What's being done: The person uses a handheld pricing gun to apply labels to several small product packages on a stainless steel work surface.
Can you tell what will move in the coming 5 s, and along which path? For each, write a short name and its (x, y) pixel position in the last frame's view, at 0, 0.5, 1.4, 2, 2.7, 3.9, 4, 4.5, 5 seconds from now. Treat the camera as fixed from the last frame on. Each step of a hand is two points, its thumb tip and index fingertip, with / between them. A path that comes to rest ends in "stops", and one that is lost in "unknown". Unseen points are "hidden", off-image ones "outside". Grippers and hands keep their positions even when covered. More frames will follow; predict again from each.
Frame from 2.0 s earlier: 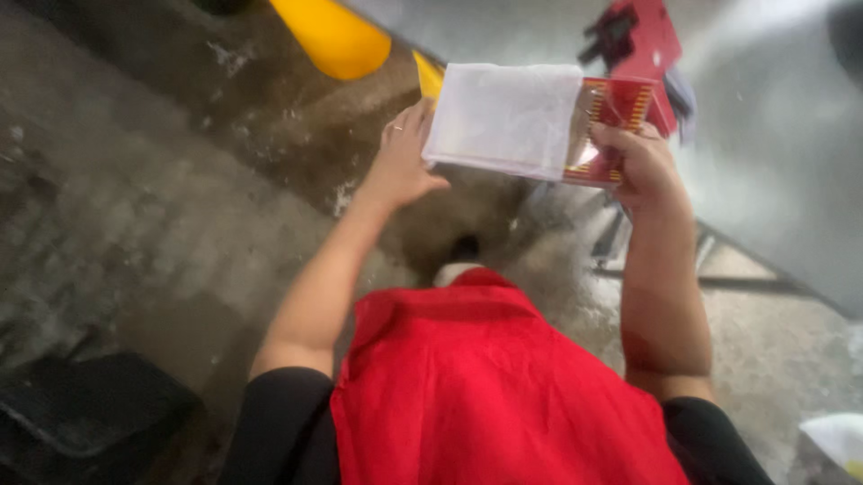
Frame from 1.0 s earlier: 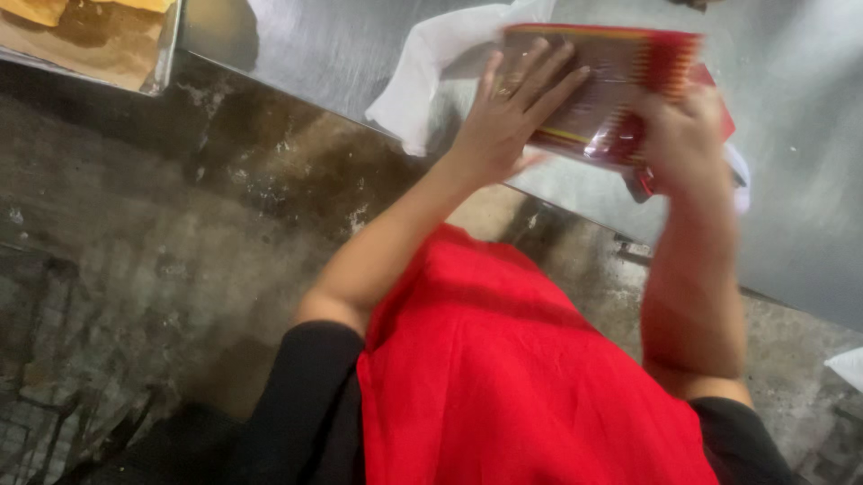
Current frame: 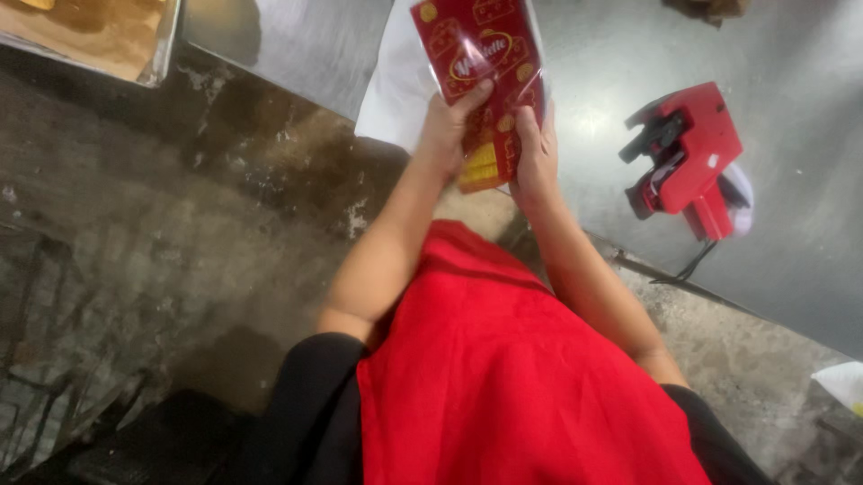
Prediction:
stack of red printed packets: (483, 74) (479, 82) (474, 87) (481, 90) (481, 87) (489, 98) (489, 102) (490, 91) (497, 96)
red pricing gun: (690, 151) (690, 151) (628, 169) (579, 160) (547, 138) (592, 177) (583, 171) (556, 162) (619, 174)
left hand: (489, 84)/(492, 68) (498, 151)/(490, 109) (485, 158)/(486, 127) (491, 151)/(488, 107) (498, 152)/(486, 99) (496, 120)/(490, 113) (494, 112)/(487, 86) (482, 113)/(497, 109) (505, 148)/(498, 134)
right hand: (528, 109)/(529, 78) (524, 114)/(533, 104) (606, 219)/(583, 221) (594, 205)/(562, 209) (549, 180)/(540, 179) (604, 220)/(575, 212) (588, 215)/(565, 214) (563, 204)/(565, 189) (614, 222)/(608, 229)

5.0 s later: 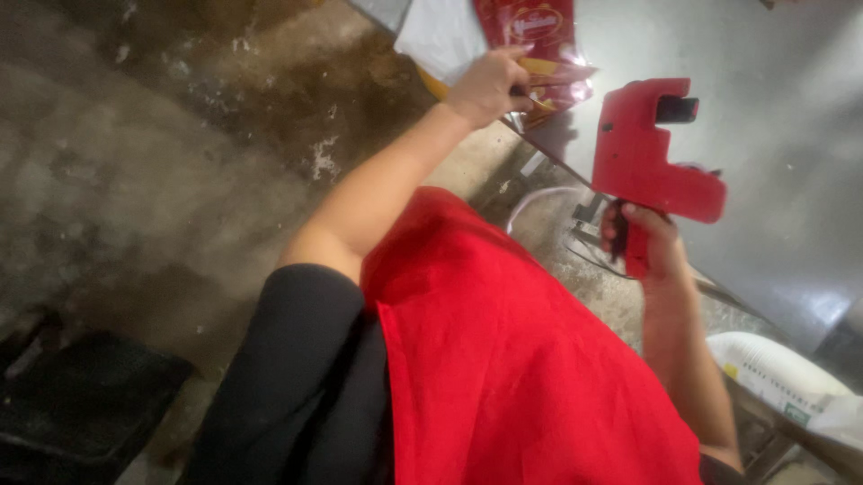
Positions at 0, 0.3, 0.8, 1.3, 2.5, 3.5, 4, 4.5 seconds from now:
stack of red printed packets: (539, 47) (533, 49) (535, 40) (534, 50) (523, 40) (518, 43) (524, 40) (534, 49)
red pricing gun: (647, 159) (632, 162) (577, 137) (642, 158) (671, 142) (671, 142) (671, 142) (662, 142)
left hand: (531, 108)/(528, 91) (514, 95)/(529, 83) (516, 56)/(535, 29) (523, 116)/(523, 94) (511, 101)/(525, 86) (530, 85)/(524, 73) (525, 118)/(523, 89) (513, 106)/(525, 95)
right hand: (627, 207)/(615, 213) (640, 206)/(607, 200) (585, 182)/(625, 147) (617, 211)/(605, 216) (542, 95)/(546, 94) (564, 104)/(562, 104) (586, 98)/(611, 90) (616, 198)/(629, 199)

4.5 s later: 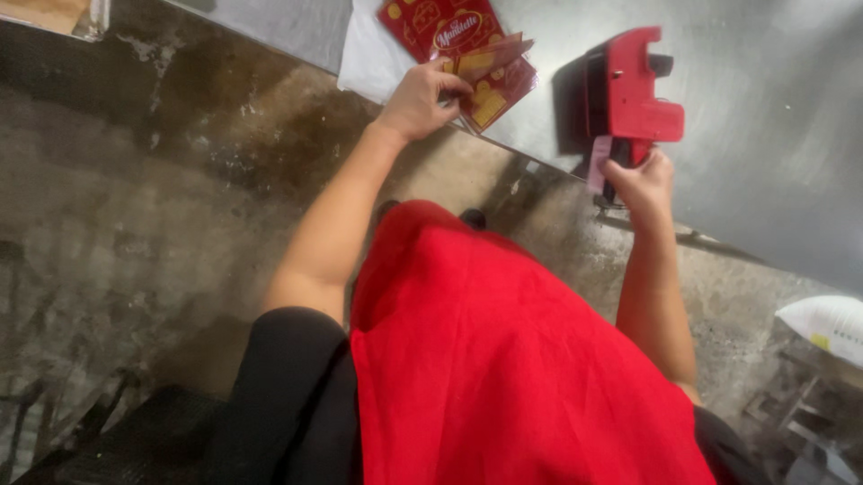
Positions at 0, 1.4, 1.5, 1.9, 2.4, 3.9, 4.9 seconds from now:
red pricing gun: (631, 101) (579, 112) (588, 112) (578, 128) (556, 105) (537, 107) (570, 128)
left hand: (462, 106)/(470, 93) (479, 111)/(468, 91) (478, 98)/(471, 84) (470, 88)/(467, 87) (463, 59)/(459, 34) (461, 62)/(453, 44) (471, 82)/(461, 75)
right hand: (600, 168)/(616, 166) (575, 170)/(574, 151) (572, 171)/(568, 164) (595, 176)/(564, 169) (545, 163)/(553, 139) (538, 160)/(546, 131) (581, 179)/(553, 180)

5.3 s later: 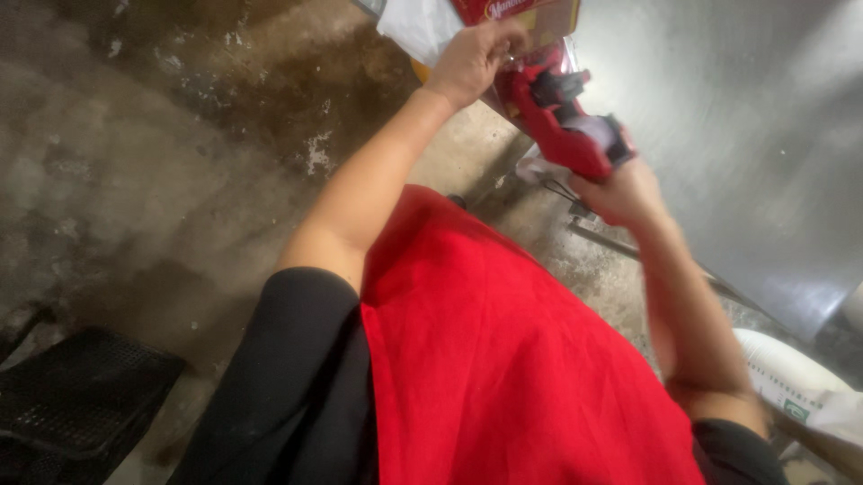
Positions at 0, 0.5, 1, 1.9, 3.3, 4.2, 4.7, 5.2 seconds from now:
stack of red printed packets: (523, 22) (527, 36) (530, 37) (526, 39) (533, 47) (531, 49) (529, 35) (526, 47)
red pricing gun: (564, 115) (628, 135) (620, 151) (624, 139) (626, 136) (601, 138) (611, 133) (620, 145)
left hand: (506, 42)/(519, 16) (520, 92)/(518, 74) (511, 80)/(518, 65) (512, 101)/(513, 83) (520, 90)/(515, 73) (508, 44)/(515, 6) (517, 107)/(512, 78) (509, 81)/(512, 72)
right hand: (574, 178)/(597, 132) (600, 194)/(584, 185) (615, 204)/(587, 190) (596, 192)/(594, 182) (599, 191)/(585, 183) (575, 189)/(562, 178) (599, 193)/(601, 172) (622, 201)/(591, 188)

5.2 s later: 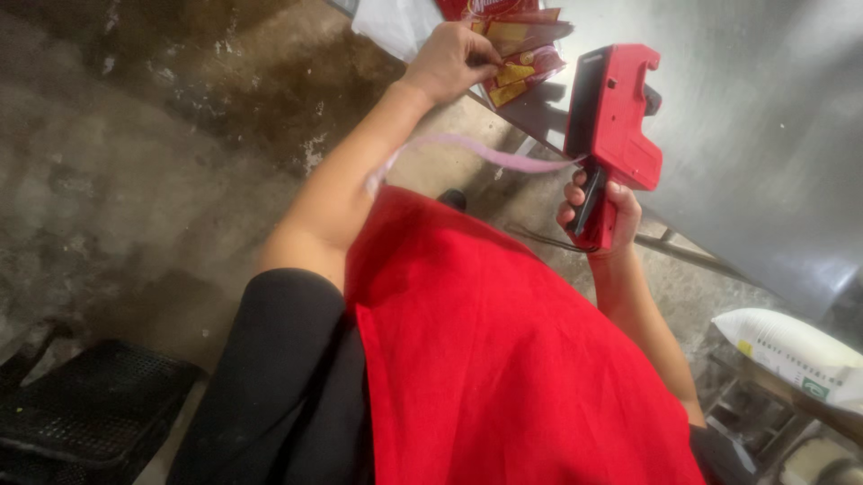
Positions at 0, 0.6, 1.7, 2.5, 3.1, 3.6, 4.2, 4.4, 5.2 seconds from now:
red pricing gun: (611, 128) (553, 104) (593, 118) (610, 131) (603, 139) (548, 108) (619, 131) (605, 131) (614, 125)
left hand: (494, 69)/(497, 60) (486, 39)/(499, 33) (497, 43)/(501, 9) (494, 77)/(494, 64) (508, 55)/(477, 58) (490, 30)/(496, 14) (491, 79)/(498, 64) (497, 63)/(497, 52) (498, 89)/(498, 68)
right hand: (616, 185)/(584, 174) (561, 161)/(586, 119) (572, 174)/(560, 162) (590, 188)/(571, 175) (595, 192)/(573, 175) (550, 171)/(566, 148) (596, 192)/(581, 175) (608, 187)/(580, 172) (587, 184)/(588, 167)

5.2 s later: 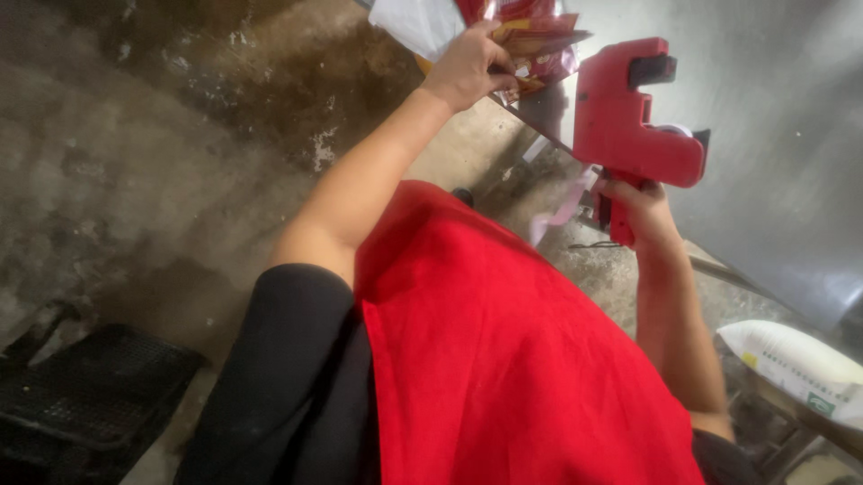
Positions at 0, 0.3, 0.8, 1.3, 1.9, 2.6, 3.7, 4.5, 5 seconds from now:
stack of red printed packets: (529, 34) (527, 37) (526, 36) (528, 38) (521, 35) (525, 37) (525, 39) (513, 23) (524, 38)
red pricing gun: (628, 128) (625, 133) (611, 135) (610, 124) (620, 129) (623, 137) (645, 136) (564, 101) (626, 128)
left hand: (511, 89)/(512, 68) (511, 71)/(510, 64) (511, 65)/(506, 58) (510, 62)/(498, 49) (513, 91)/(511, 81) (501, 86)/(513, 68) (505, 76)/(499, 65) (493, 47)/(510, 30) (509, 78)/(507, 66)
right hand: (598, 187)/(600, 170) (599, 189)/(578, 176) (601, 189)/(577, 175) (580, 178)/(568, 170) (593, 190)/(596, 173) (621, 192)/(596, 173) (629, 189)/(603, 176) (578, 163)/(614, 104) (597, 191)/(585, 176)

